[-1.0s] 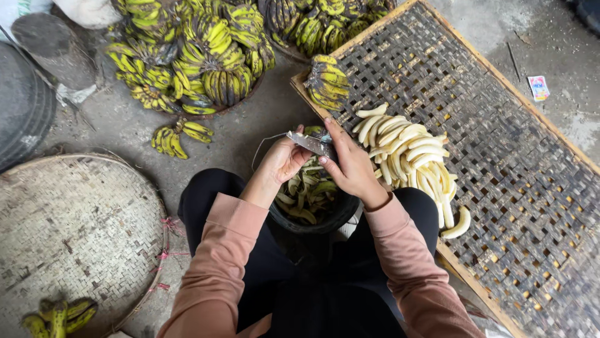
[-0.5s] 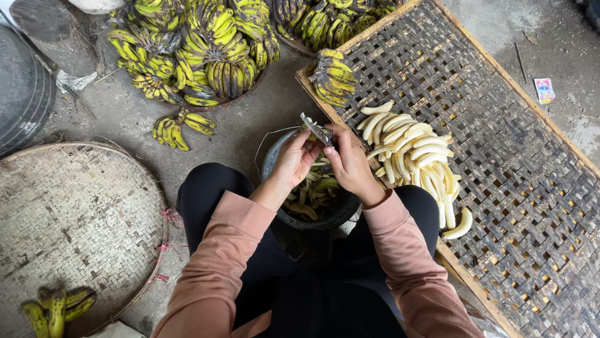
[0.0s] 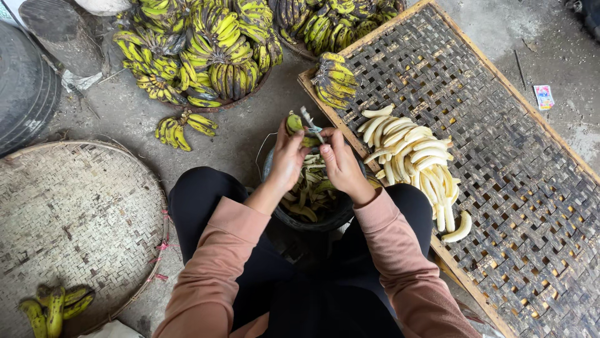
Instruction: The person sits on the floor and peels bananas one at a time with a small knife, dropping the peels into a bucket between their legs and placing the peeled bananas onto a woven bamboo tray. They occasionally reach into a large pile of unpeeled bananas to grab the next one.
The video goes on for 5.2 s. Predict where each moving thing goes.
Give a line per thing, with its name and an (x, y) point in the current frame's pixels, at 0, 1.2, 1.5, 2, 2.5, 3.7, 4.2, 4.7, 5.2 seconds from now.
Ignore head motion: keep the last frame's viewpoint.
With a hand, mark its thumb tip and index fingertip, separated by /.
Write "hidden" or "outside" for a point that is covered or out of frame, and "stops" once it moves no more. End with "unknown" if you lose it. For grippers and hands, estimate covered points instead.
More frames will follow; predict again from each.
small knife: (312, 126) (358, 127) (350, 134) (335, 124) (405, 100) (288, 140) (290, 132) (316, 130) (445, 194)
single banana with pale flesh: (298, 130) (324, 148) (316, 138) (303, 129) (314, 143) (287, 130) (296, 139) (304, 135) (450, 179)
left hand: (300, 134)/(294, 115) (322, 138)/(324, 130) (304, 128)/(312, 125) (295, 120)/(298, 118) (309, 129)/(324, 123) (267, 111)/(281, 110) (287, 119)/(294, 120) (291, 113)/(311, 105) (430, 119)/(433, 124)
right hand: (322, 145)/(322, 137) (338, 130)/(335, 131) (334, 131)/(331, 133) (319, 149)/(327, 132) (379, 113)/(379, 112) (305, 160)/(299, 135) (306, 152)/(302, 128) (322, 142)/(319, 114) (445, 174)/(438, 173)

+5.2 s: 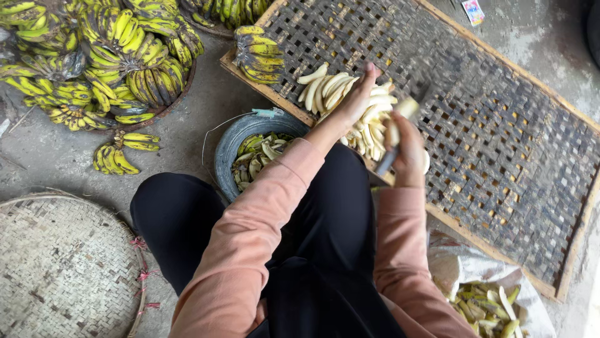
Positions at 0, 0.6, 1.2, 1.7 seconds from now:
small knife: (401, 136) (465, 170) (453, 138) (258, 58)
single banana with pale flesh: (399, 120) (429, 168) stops
green-yellow unpeeled banana: (249, 31) (251, 33) (217, 17) (263, 88)
left hand: (365, 66)/(372, 70) (247, 27)/(223, 10) (241, 10)/(238, 7) (264, 71)/(270, 69)
right hand: (396, 116)/(390, 117) (448, 172)/(466, 178) (435, 146)/(450, 142) (283, 85)/(283, 39)

